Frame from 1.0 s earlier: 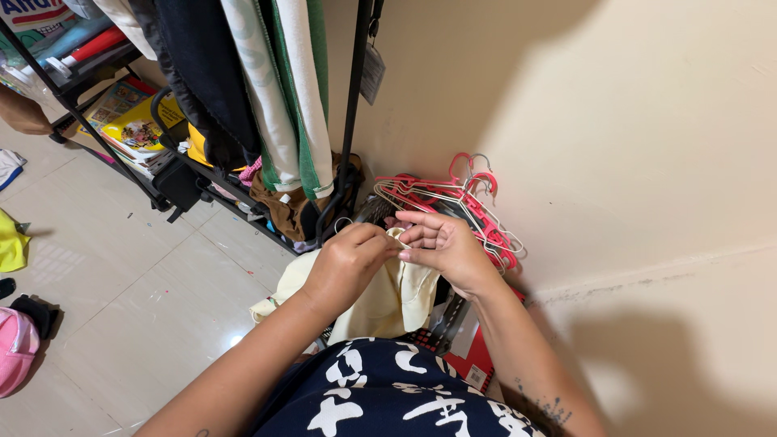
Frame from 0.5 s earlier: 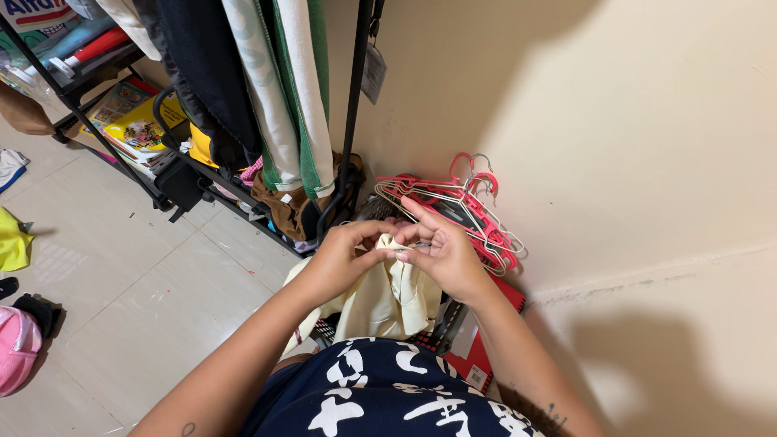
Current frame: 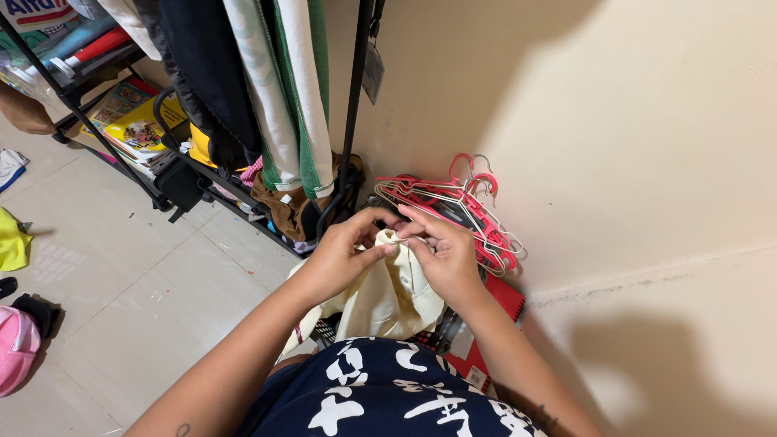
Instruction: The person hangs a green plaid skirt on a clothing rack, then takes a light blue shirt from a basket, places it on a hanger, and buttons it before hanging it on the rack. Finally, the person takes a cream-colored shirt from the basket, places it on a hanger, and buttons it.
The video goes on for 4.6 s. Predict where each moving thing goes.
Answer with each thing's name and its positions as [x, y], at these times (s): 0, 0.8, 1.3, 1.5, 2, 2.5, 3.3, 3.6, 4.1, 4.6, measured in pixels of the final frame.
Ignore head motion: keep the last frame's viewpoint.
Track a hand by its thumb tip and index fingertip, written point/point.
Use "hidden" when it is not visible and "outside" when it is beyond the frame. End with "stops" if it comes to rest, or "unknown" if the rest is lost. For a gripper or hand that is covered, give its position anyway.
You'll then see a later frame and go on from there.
cream collared shirt: [381, 299] [373, 276] [386, 298] [385, 298] [385, 298] [385, 300] stops
left hand: [394, 250]/[393, 230] [347, 204]/[349, 180] [388, 257]/[398, 238] [383, 259]/[391, 243] [383, 263]/[386, 250] [387, 267]/[397, 258] [392, 266]/[397, 258] [390, 268]/[394, 258] [383, 266]/[393, 255] [379, 269]/[387, 259]
right hand: [406, 240]/[404, 205] [417, 245]/[414, 225] [410, 239]/[413, 216] [420, 243]/[410, 220] [421, 238]/[426, 216] [405, 246]/[397, 223] [406, 252]/[398, 219] [407, 252]/[399, 221] [403, 258]/[395, 214] [402, 261]/[391, 216]

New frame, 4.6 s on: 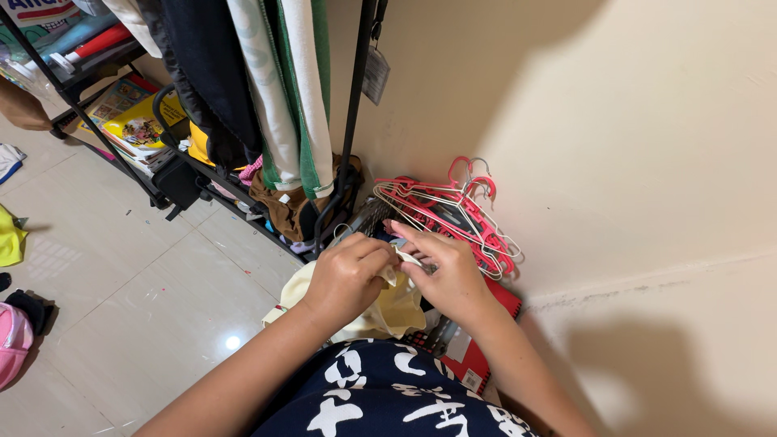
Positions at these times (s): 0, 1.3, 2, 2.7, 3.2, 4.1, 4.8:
cream collared shirt: [386, 310] [386, 307] [371, 289] [364, 293] [376, 290] [426, 302] [450, 339]
wire hanger with gray hook: [340, 231] [340, 232] hidden hidden hidden [565, 180] hidden
left hand: [379, 272]/[388, 262] [381, 260]/[407, 236] [349, 249]/[346, 237] [313, 300]/[300, 277] [310, 269]/[311, 267] [226, 166]/[251, 148] unknown
right hand: [403, 265]/[393, 220] [414, 255]/[415, 253] [438, 249]/[445, 255] [415, 341]/[405, 329] [425, 292]/[447, 265] [607, 241]/[624, 196] unknown

